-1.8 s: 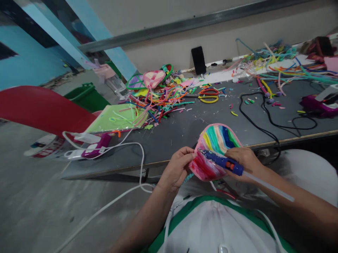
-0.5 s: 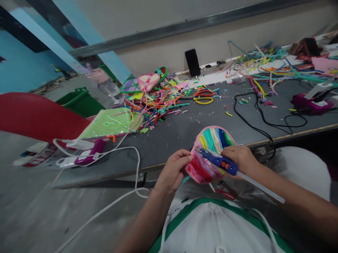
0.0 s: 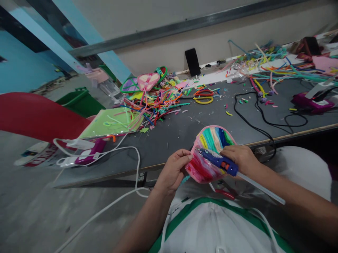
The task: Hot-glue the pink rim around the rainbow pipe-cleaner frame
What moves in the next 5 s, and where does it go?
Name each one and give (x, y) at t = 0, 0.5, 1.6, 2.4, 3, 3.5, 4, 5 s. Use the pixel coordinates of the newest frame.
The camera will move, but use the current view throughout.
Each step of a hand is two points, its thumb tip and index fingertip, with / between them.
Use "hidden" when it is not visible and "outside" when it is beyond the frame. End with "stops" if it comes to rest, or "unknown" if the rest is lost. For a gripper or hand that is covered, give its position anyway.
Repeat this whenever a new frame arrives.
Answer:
rainbow pipe-cleaner frame with pink rim: (210, 154) (210, 154) (211, 153) (212, 153) (212, 154) (212, 154) (221, 160) (218, 155)
blue hot glue gun: (222, 163) (223, 159) (223, 164) (223, 165) (223, 164) (225, 160) (252, 123) (244, 128)
right hand: (222, 166)/(222, 162) (221, 166)/(222, 159) (221, 167)/(226, 166) (220, 168)/(224, 166) (222, 167)/(227, 167) (224, 165)/(229, 165) (239, 132)/(237, 130) (234, 136)/(233, 134)

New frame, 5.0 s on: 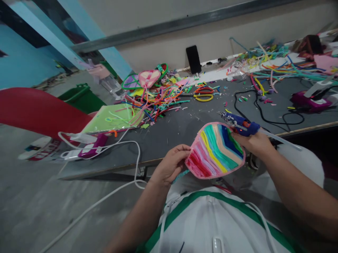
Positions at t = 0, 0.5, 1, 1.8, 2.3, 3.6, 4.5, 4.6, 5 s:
rainbow pipe-cleaner frame with pink rim: (215, 150) (216, 152) (216, 153) (216, 154) (216, 155) (218, 159) (217, 152) stops
left hand: (192, 152)/(192, 151) (193, 148)/(192, 153) (193, 149)/(191, 154) (195, 151)/(191, 155) (195, 154)/(191, 155) (184, 158)/(192, 155) (185, 158)/(194, 145) (185, 158)/(194, 145) (188, 157)/(196, 147)

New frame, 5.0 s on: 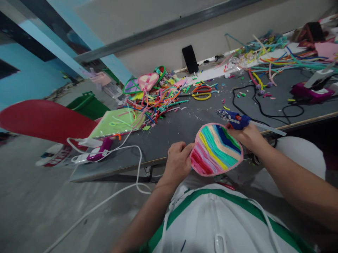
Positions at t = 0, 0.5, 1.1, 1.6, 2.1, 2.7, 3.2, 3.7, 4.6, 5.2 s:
left hand: (188, 155)/(195, 145) (185, 152)/(191, 143) (181, 144)/(190, 140) (184, 146)/(194, 141) (186, 147)/(195, 141) (186, 147)/(195, 142) (186, 147)/(195, 142) (185, 147)/(195, 142) (185, 147)/(195, 142) (189, 145)/(195, 142)

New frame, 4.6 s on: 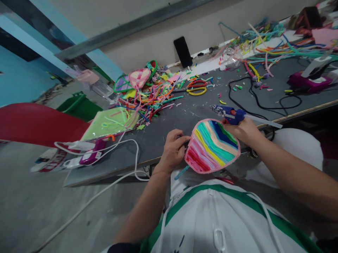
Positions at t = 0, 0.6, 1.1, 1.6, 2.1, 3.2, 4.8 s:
left hand: (181, 145)/(191, 139) (185, 143)/(192, 139) (188, 144)/(192, 139) (189, 144)/(192, 139) (182, 147)/(192, 139) stops

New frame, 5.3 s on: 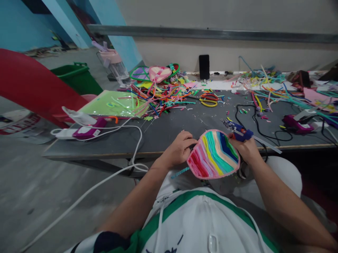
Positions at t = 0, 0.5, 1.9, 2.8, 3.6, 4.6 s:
left hand: (187, 148)/(199, 144) (186, 148)/(199, 144) (183, 155)/(195, 150) (185, 156)/(195, 151) (185, 157)/(195, 152) (183, 156)/(197, 143)

